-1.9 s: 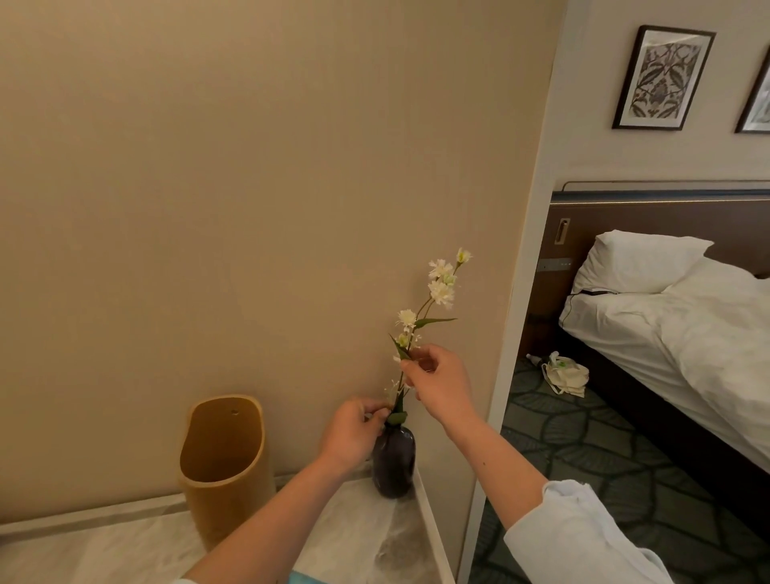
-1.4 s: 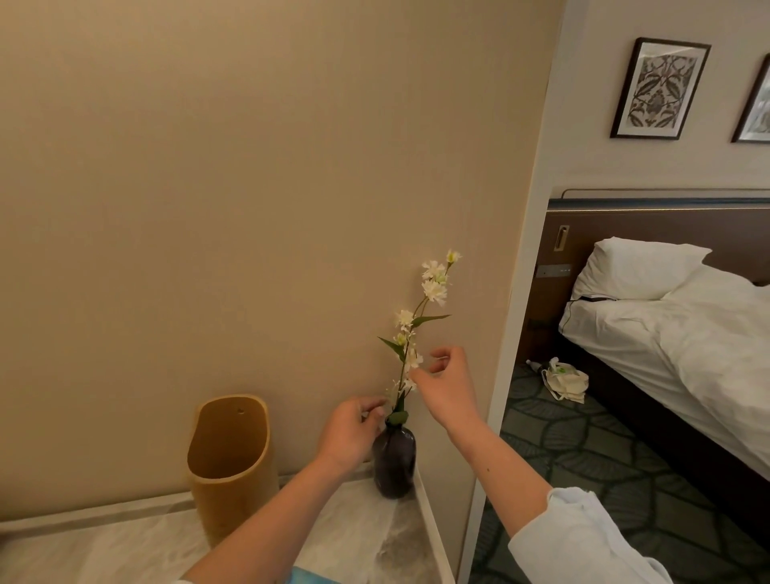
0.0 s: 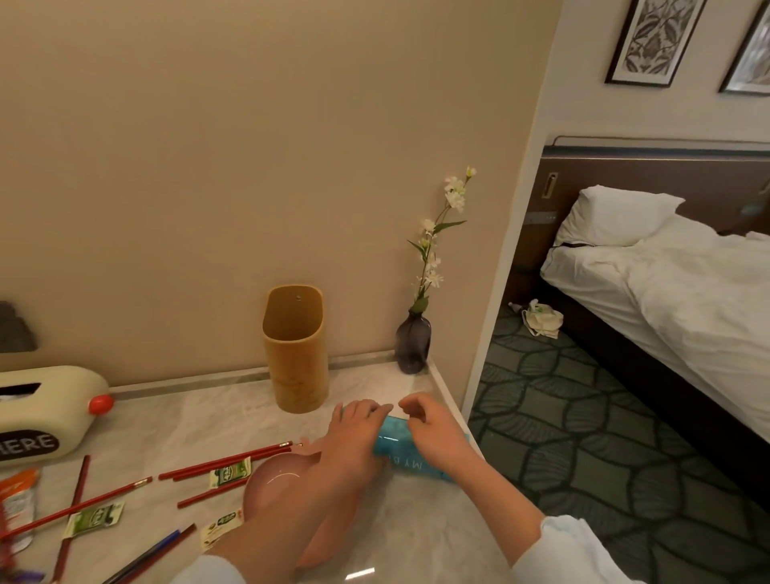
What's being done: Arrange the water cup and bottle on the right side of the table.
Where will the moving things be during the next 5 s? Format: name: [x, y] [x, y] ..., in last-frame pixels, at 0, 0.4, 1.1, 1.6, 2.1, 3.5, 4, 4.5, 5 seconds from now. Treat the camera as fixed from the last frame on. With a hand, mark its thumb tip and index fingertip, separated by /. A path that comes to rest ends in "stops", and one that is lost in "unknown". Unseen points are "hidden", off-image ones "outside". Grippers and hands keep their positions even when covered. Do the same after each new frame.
blue water bottle: [399, 443] [362, 400] [227, 353] stops
tan storage container: [296, 349] [296, 349] [296, 349] [296, 349] [296, 349] [362, 340] [370, 339] stops
left hand: [383, 446]/[393, 401] [359, 421]/[350, 372] [232, 380]/[211, 357] [237, 374]/[229, 355] [222, 379]/[206, 370] [344, 382]/[352, 360] [353, 377]/[358, 355] [300, 384]/[294, 376] [230, 386]/[189, 374]
right hand: [412, 419]/[398, 405] [379, 373]/[374, 350] [212, 314]/[222, 287] [217, 330]/[209, 294] [235, 340]/[216, 296] [359, 337]/[343, 332] [370, 335]/[352, 334] [286, 331]/[283, 306] [209, 339]/[213, 295]

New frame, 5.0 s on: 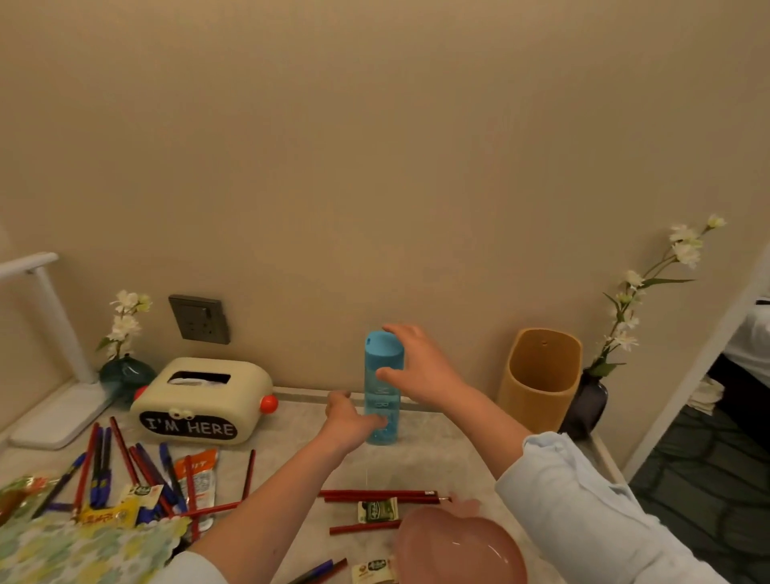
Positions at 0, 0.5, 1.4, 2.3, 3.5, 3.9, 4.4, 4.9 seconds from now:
blue water bottle: [383, 388] [407, 393] [476, 392] stops
gray water bottle with black cap: hidden hidden hidden outside outside [373, 463] [387, 396] [378, 382]
left hand: [384, 417]/[344, 393] [423, 414]/[400, 382] [495, 414]/[460, 381] [376, 482]/[356, 455] outside/[228, 564] [372, 524]/[349, 450] [398, 429]/[377, 382] [389, 414]/[370, 372]
right hand: [380, 369]/[384, 323] [410, 370]/[412, 334] [493, 371]/[488, 337] [407, 456]/[391, 431] outside [349, 501]/[368, 434] [377, 376]/[389, 332] [375, 369]/[378, 326]

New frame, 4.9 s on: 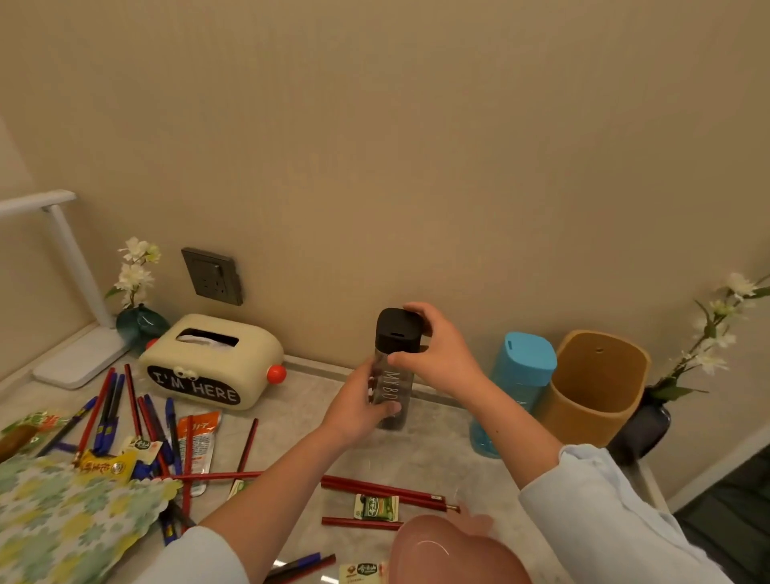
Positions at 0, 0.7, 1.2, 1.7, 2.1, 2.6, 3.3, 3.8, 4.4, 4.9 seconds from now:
green water bottle: outside outside outside outside outside [43, 453] [379, 446] [456, 388] [460, 385] [464, 386]
left hand: [401, 405]/[386, 355] [354, 387]/[334, 352] [139, 429]/[125, 401] outside outside outside/[16, 389] [384, 426]/[373, 373] [470, 395]/[449, 335] [437, 415]/[458, 386] [440, 413]/[441, 386]
right hand: [389, 356]/[399, 307] [371, 343]/[372, 303] [161, 407]/[151, 375] outside outside [7, 362]/[46, 353] [353, 387]/[389, 333] [447, 372]/[450, 302] [453, 372]/[458, 315] [451, 371]/[456, 306]

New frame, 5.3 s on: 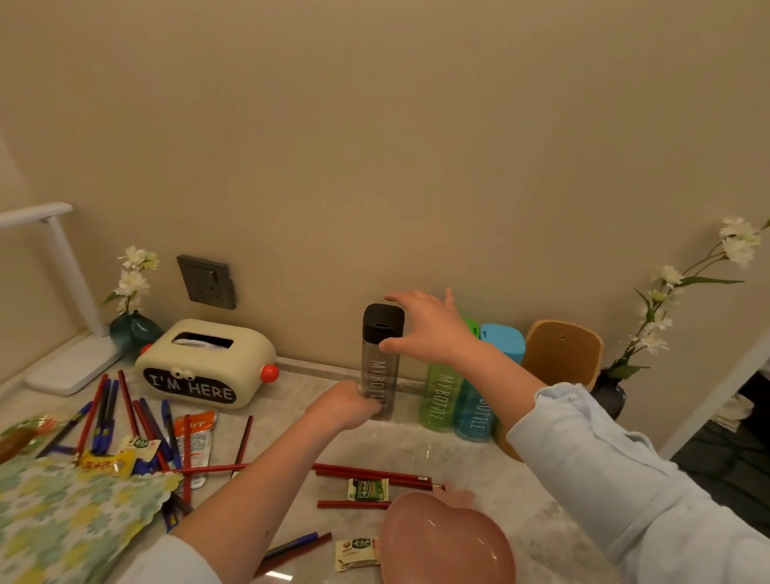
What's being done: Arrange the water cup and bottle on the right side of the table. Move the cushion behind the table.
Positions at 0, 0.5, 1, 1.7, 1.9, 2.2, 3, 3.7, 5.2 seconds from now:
gray water bottle with black cap: [380, 361] [390, 363] [407, 365] [416, 361] stops
floral cushion: [70, 520] [70, 520] [70, 520] [70, 520] [70, 520] [70, 520] outside [93, 521] [333, 353]
left hand: [379, 401]/[369, 416] [384, 389]/[380, 367] [399, 393]/[402, 370] [251, 411]/[260, 390] [144, 434]/[159, 413] [35, 465]/[51, 437] [26, 455]/[29, 438] [63, 382]/[82, 388] [286, 305]/[290, 285]
right hand: [377, 342]/[383, 293] [387, 338]/[383, 309] [407, 344]/[404, 311] [269, 354]/[265, 332] [178, 395]/[176, 372] [98, 441]/[114, 421] [93, 467]/[107, 477] [122, 405]/[127, 427] [338, 295]/[345, 309]

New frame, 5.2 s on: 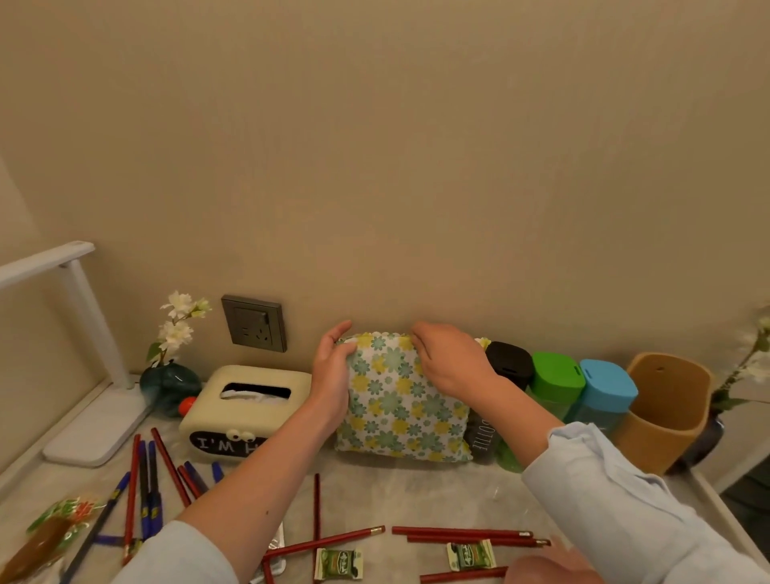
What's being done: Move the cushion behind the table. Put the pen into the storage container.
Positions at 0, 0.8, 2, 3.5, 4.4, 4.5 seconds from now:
bunch of red pencils and a blue pen: [289, 549] [289, 549] outside [353, 452] [691, 422] [698, 420]
left hand: [352, 347]/[354, 324] [328, 357]/[326, 333] outside/[220, 567] [353, 448]/[368, 446] [688, 401]/[686, 390] [700, 396]/[689, 384]
right hand: [416, 335]/[425, 351] [403, 361]/[393, 337] outside/[268, 566] [358, 495]/[351, 496] [696, 401]/[698, 394] [701, 396]/[693, 386]

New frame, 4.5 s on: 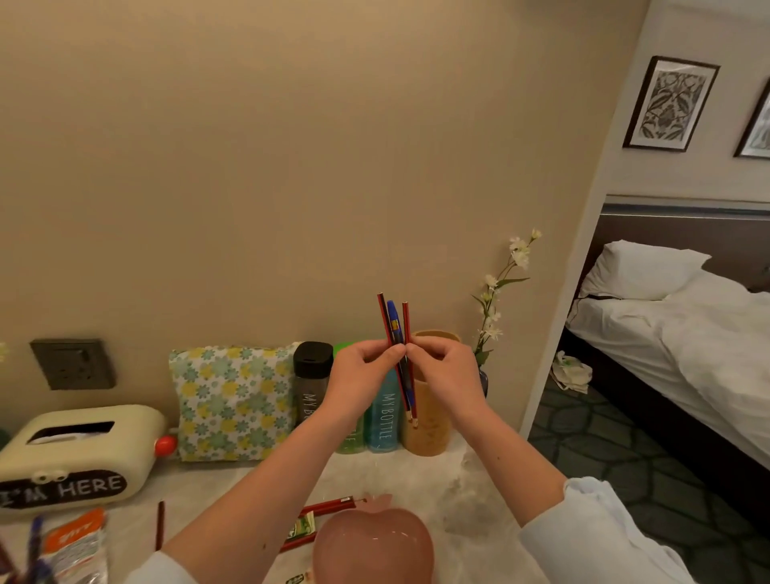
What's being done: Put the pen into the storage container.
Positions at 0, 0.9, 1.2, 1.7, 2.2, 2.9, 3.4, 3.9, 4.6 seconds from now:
bunch of red pencils and a blue pen: [401, 358] [431, 308] [442, 309] [441, 340] [450, 369] stops
bunch of red pencils: [320, 511] [320, 511] [320, 511] [320, 511] [320, 511] [320, 511] [298, 516] [301, 533] [369, 401]
left hand: [402, 341]/[404, 337] [433, 328]/[428, 315] [437, 333]/[440, 317] [428, 363]/[431, 331] [417, 369]/[419, 344] [299, 515]/[306, 484] [328, 532]/[321, 490] [326, 518]/[325, 505] [363, 416]/[373, 421]
right hand: [405, 342]/[400, 336] [435, 325]/[439, 305] [441, 335]/[442, 314] [438, 370]/[435, 346] [437, 375]/[440, 349] [341, 509]/[330, 488] [336, 517]/[335, 477] [349, 516]/[342, 506] [368, 398]/[364, 402]

